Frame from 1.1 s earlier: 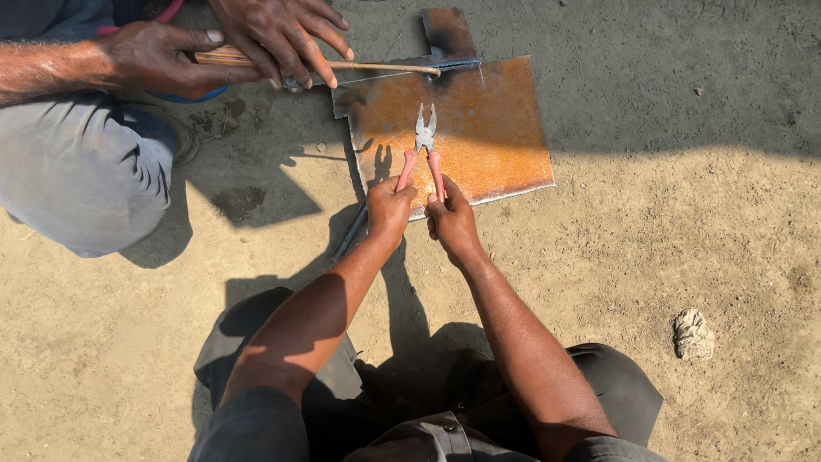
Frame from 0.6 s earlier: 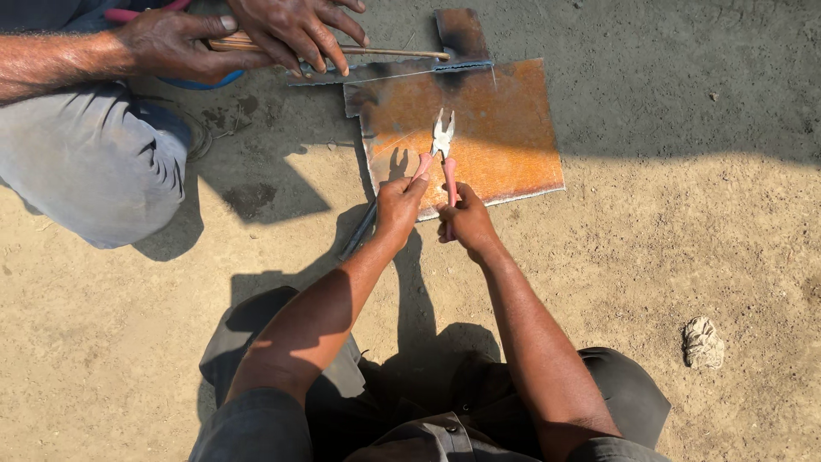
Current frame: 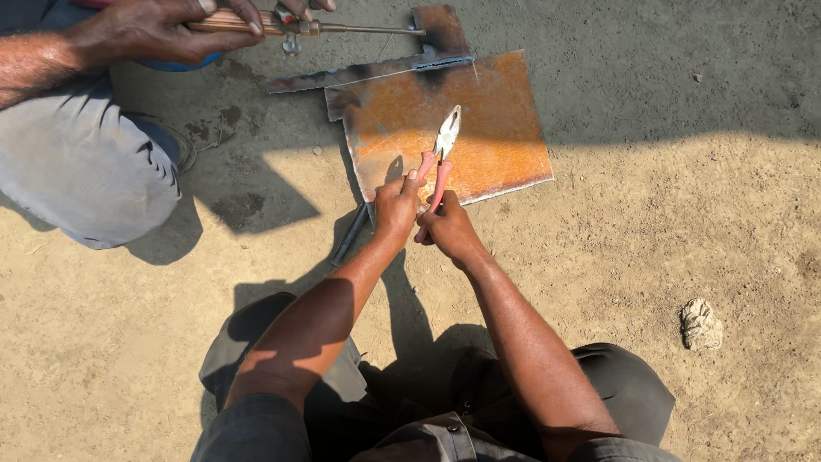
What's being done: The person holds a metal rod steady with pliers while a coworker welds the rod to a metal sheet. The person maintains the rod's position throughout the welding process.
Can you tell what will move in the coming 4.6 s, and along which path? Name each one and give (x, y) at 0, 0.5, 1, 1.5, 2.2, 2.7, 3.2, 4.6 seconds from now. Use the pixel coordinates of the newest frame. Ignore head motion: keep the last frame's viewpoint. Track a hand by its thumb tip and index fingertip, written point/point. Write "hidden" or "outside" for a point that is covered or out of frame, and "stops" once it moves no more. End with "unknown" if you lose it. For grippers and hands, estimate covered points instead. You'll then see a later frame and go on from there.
pliers with pink handles: (440, 154) (445, 146) (461, 143) (474, 146) (460, 144) (472, 144) (463, 148) (575, 192)
left hand: (414, 172)/(425, 181) (414, 169)/(426, 178) (423, 165)/(434, 180) (437, 169)/(445, 178) (427, 165)/(443, 176) (438, 167)/(448, 178) (433, 169)/(444, 179) (496, 213)/(495, 207)
right hand: (437, 212)/(443, 201) (453, 195)/(451, 192) (489, 179)/(475, 182) (475, 192)/(483, 185) (461, 207)/(461, 198) (487, 195)/(492, 184) (467, 193)/(464, 190) (546, 239)/(538, 213)

